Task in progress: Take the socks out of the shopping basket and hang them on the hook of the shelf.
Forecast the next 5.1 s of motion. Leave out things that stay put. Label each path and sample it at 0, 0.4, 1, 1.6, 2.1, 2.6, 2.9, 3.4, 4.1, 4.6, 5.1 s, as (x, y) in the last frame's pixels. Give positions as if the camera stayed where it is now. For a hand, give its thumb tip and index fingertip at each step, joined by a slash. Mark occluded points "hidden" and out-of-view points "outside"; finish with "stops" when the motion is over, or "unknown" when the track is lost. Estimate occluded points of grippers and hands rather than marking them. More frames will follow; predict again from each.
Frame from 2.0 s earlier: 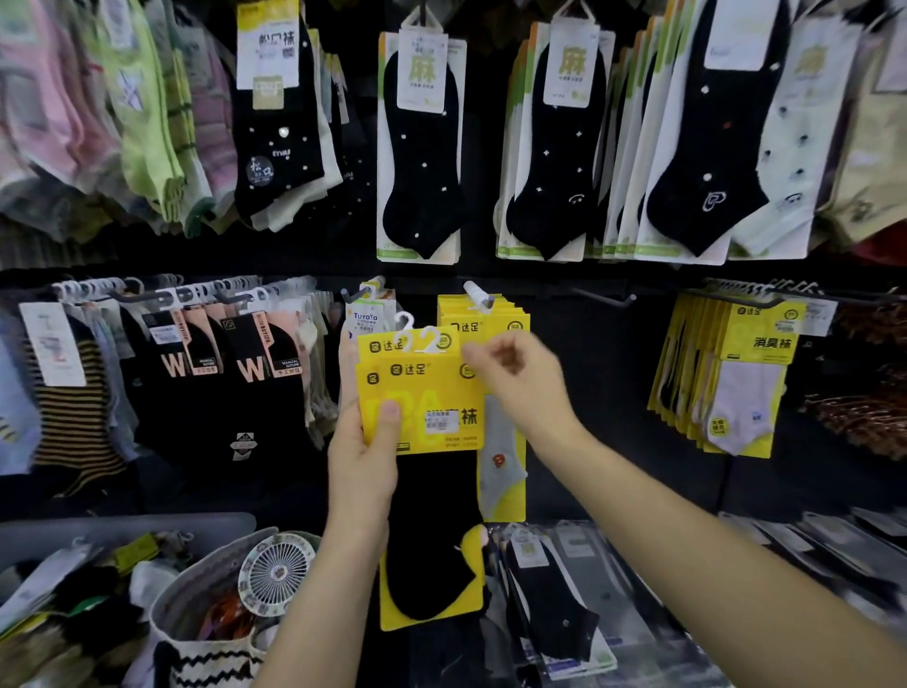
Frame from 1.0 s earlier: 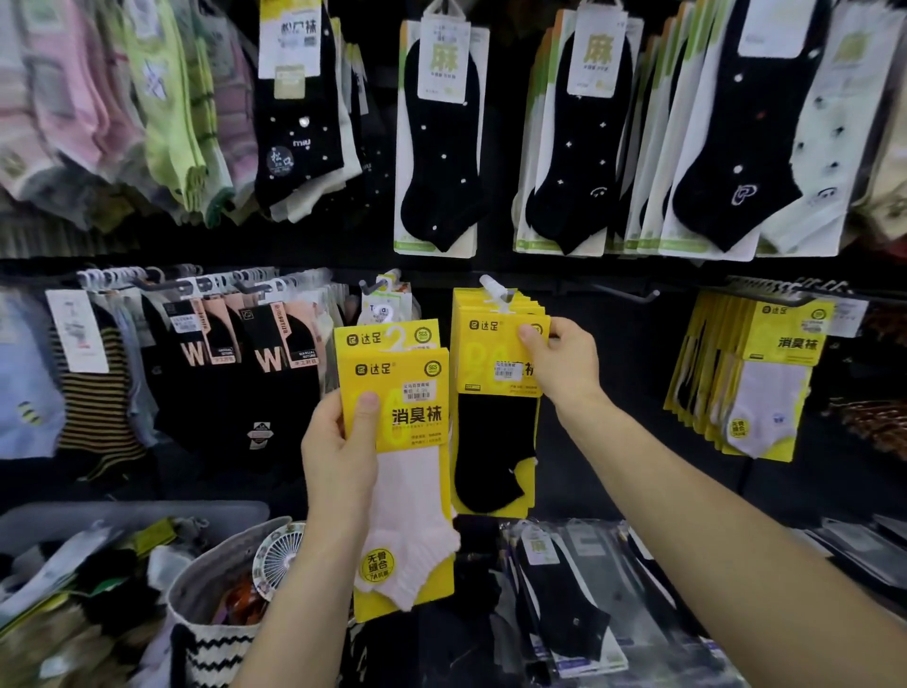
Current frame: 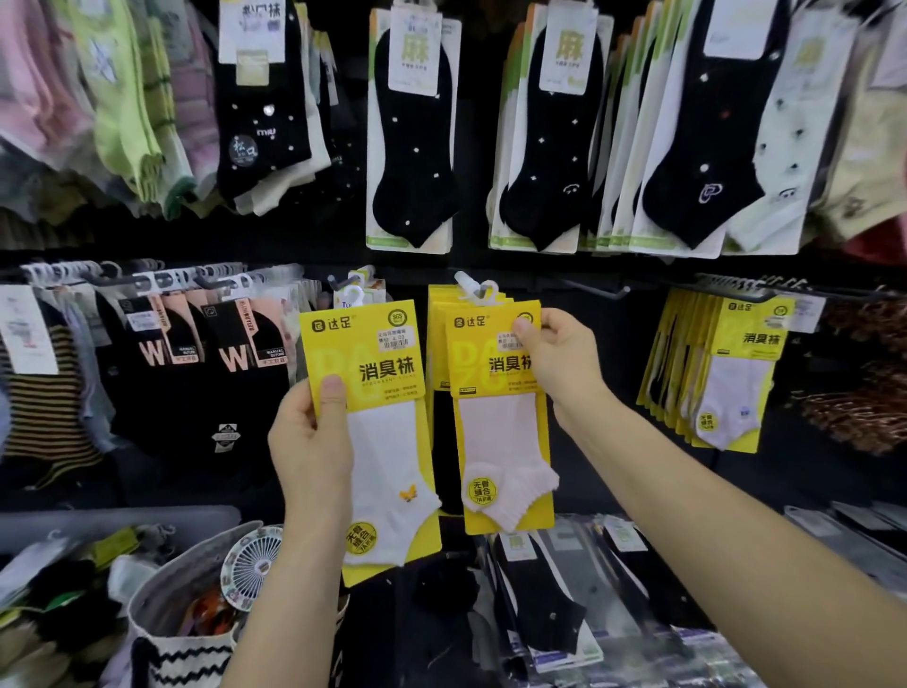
white butterfly socks on yellow card: (373, 440) (441, 463) (480, 425) (474, 426) (472, 424) (459, 428) stops
left hand: (327, 374)/(349, 383) (409, 386)/(425, 410) (439, 395)/(438, 378) (464, 315)/(450, 304) (436, 320)/(465, 322) (415, 375)/(458, 388) (395, 524)/(406, 519) outside outside outside outside
right hand: (519, 319)/(510, 325) (515, 317)/(524, 328) (506, 328)/(504, 334) (476, 333)/(486, 312) (525, 307)/(475, 324) (537, 360)/(506, 362) (585, 516)/(557, 500) outside outside outside outside

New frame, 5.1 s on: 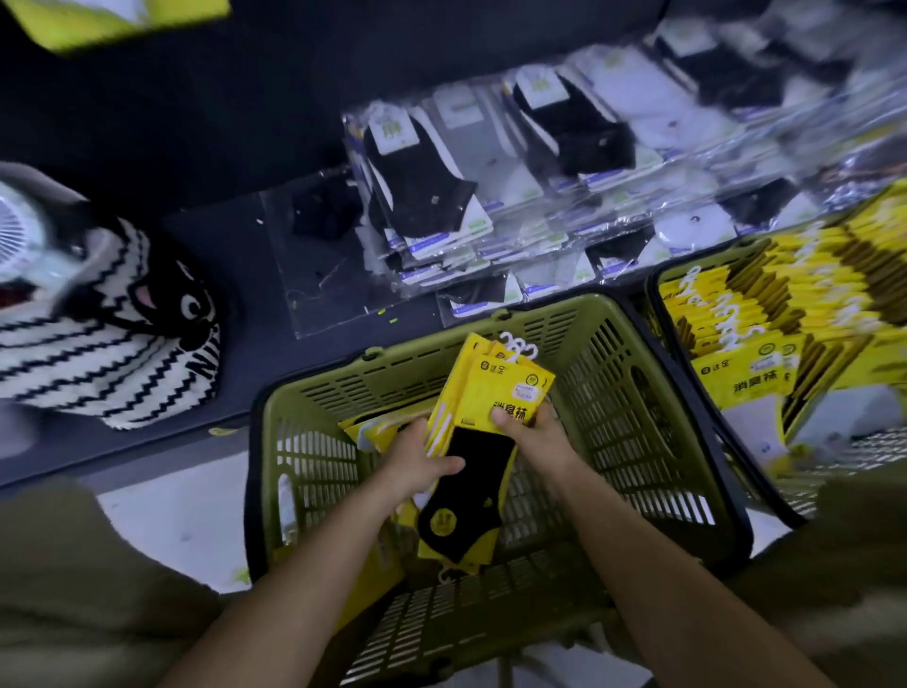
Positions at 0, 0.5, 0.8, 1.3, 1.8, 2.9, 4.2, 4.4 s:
black socks with yellow motif on yellow card: (479, 461) (434, 455) (355, 398) outside hidden hidden hidden hidden
plain white socks on yellow card: (441, 433) (373, 454) (290, 400) outside outside outside hidden hidden
left hand: (463, 459)/(438, 421) (413, 384)/(407, 340) (324, 300)/(328, 248) outside unknown
right hand: (491, 417)/(498, 401) (442, 373)/(448, 341) (388, 251)/(429, 228) outside unknown

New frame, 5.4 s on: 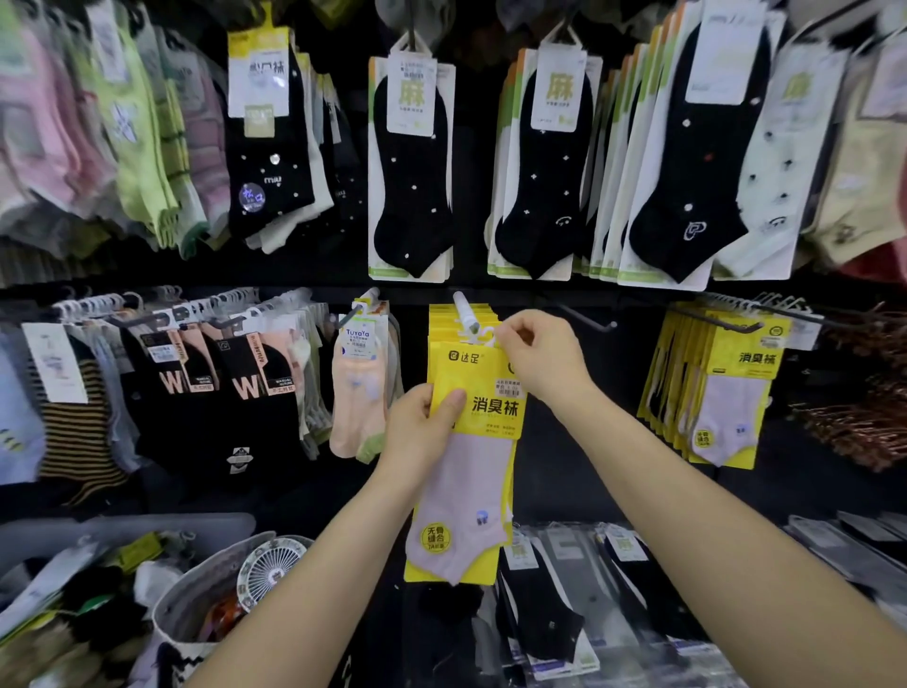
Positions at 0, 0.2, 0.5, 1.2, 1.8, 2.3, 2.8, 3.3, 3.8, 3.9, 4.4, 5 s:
lilac socks on yellow card: (465, 461) (465, 447) (468, 444) stops
black socks on yellow card: hidden hidden hidden hidden outside outside outside outside outside outside outside (554, 640)
cream socks on yellow card: hidden hidden hidden hidden hidden hidden hidden hidden hidden hidden outside (497, 624)
grey socks on yellow card: hidden hidden hidden hidden hidden hidden hidden hidden hidden hidden outside (476, 652)
left hand: (457, 388)/(460, 405) (445, 386)/(443, 401) (441, 397)/(419, 377) (450, 552)/(407, 520) outside outside outside outside outside outside outside (515, 587)/(505, 558)
right hand: (498, 322)/(494, 336) (483, 316)/(479, 327) (490, 355)/(514, 338) (516, 585)/(535, 538) outside outside outside outside outside outside outside (573, 526)/(589, 523)

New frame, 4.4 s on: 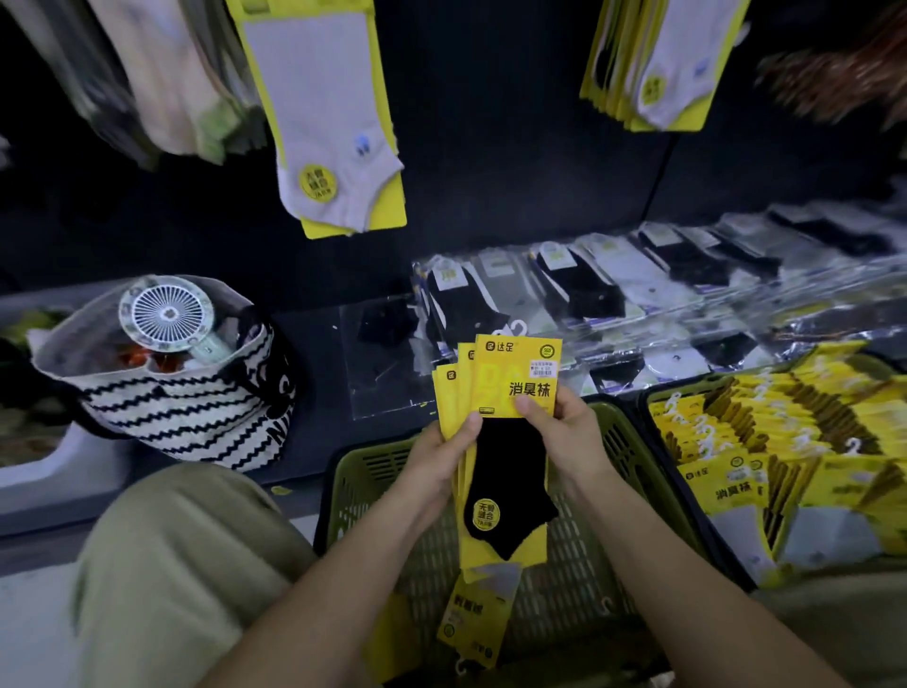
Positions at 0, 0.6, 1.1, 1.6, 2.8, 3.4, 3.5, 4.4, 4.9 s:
black socks on yellow card: (510, 447) (438, 285) (366, 135) (319, 63) hidden hidden hidden hidden hidden
cream socks on yellow card: (463, 451) (385, 294) (264, 151) (214, 133) (315, 113) (279, 57) (282, 56) hidden hidden
grey socks on yellow card: (446, 454) (356, 314) (200, 172) (136, 155) (252, 148) (143, 150) (141, 144) (312, 71) (310, 67)
left hand: (482, 415)/(485, 407) (384, 232)/(386, 224) (194, 46)/(200, 33) (109, 39)/(114, 32) (256, 28)/(266, 27) (55, 27)/(78, 35) (53, 18)/(67, 23) outside/(96, 18) (30, 0)/(99, 36)
right hand: (514, 396)/(518, 384) (461, 159)/(481, 152) outside outside outside outside outside outside outside

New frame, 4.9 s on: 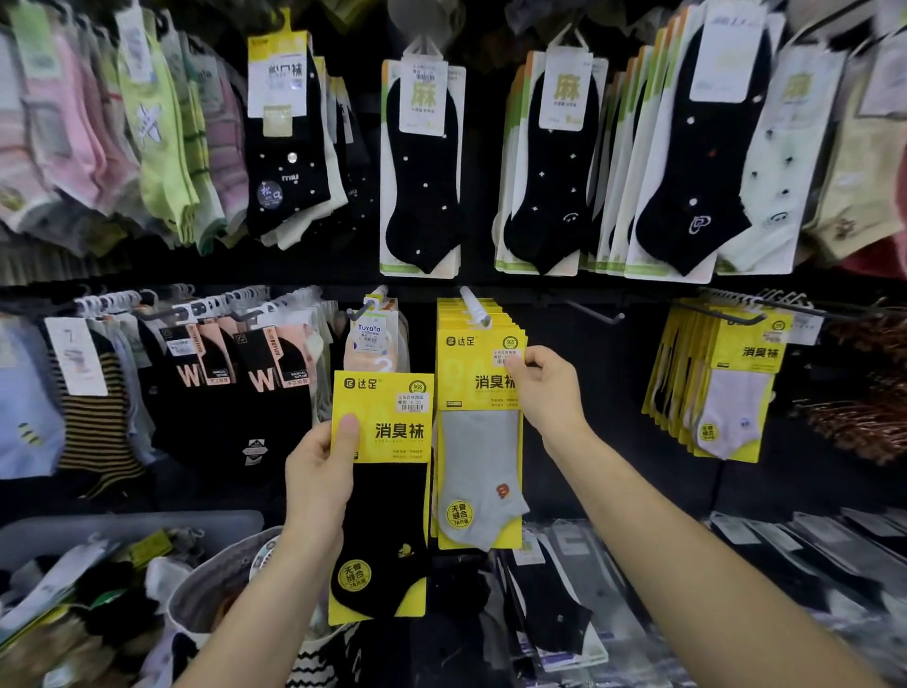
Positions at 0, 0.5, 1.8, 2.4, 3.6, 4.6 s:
grey socks on yellow card: (480, 437) (502, 441) hidden hidden hidden hidden
black socks with yellow motif on yellow card: (381, 495) (460, 494) (485, 444) (451, 424) stops
left hand: (352, 415)/(372, 424) (441, 412)/(459, 418) (471, 401)/(469, 373) outside/(474, 683) outside outside
right hand: (508, 354)/(502, 367) (506, 389)/(502, 400) (486, 398)/(509, 370) outside outside outside

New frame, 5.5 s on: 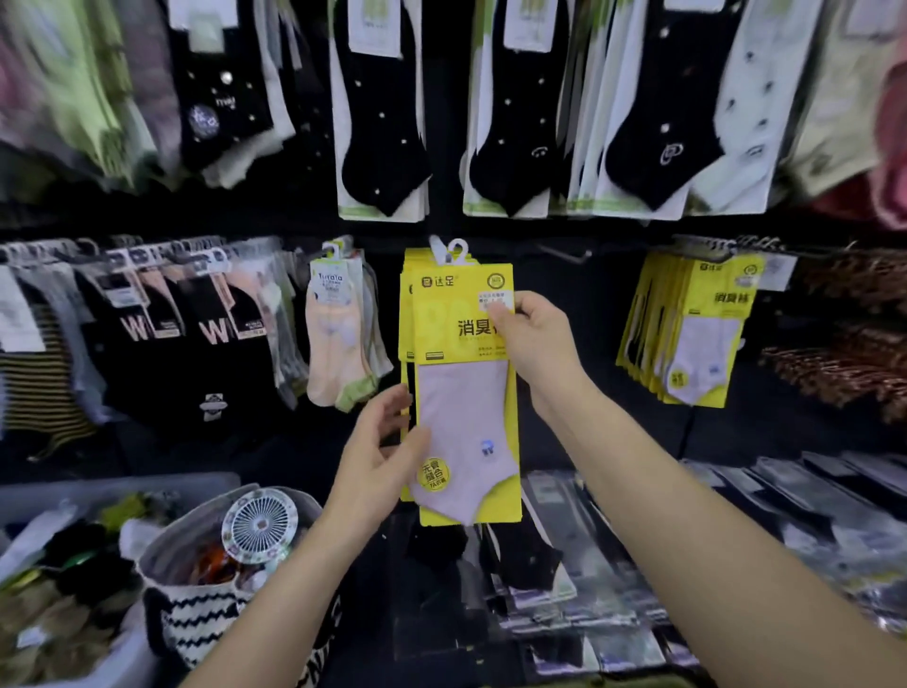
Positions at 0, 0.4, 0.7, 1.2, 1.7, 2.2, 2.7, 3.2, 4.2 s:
lilac socks on yellow card: (465, 393) (455, 401) (462, 406) (465, 417) (452, 403) (450, 398) (432, 403) stops
left hand: (425, 429)/(411, 386) (429, 430)/(415, 378) (437, 388)/(406, 335) (435, 355)/(419, 307) (423, 375)/(411, 331) (428, 335)/(415, 306) (424, 451)/(404, 423) outside outside
right hand: (492, 304)/(481, 310) (478, 308)/(467, 317) (477, 301)/(490, 329) (477, 297)/(486, 327) (471, 306)/(466, 329) (464, 318)/(466, 309) (506, 458)/(515, 425) outside outside

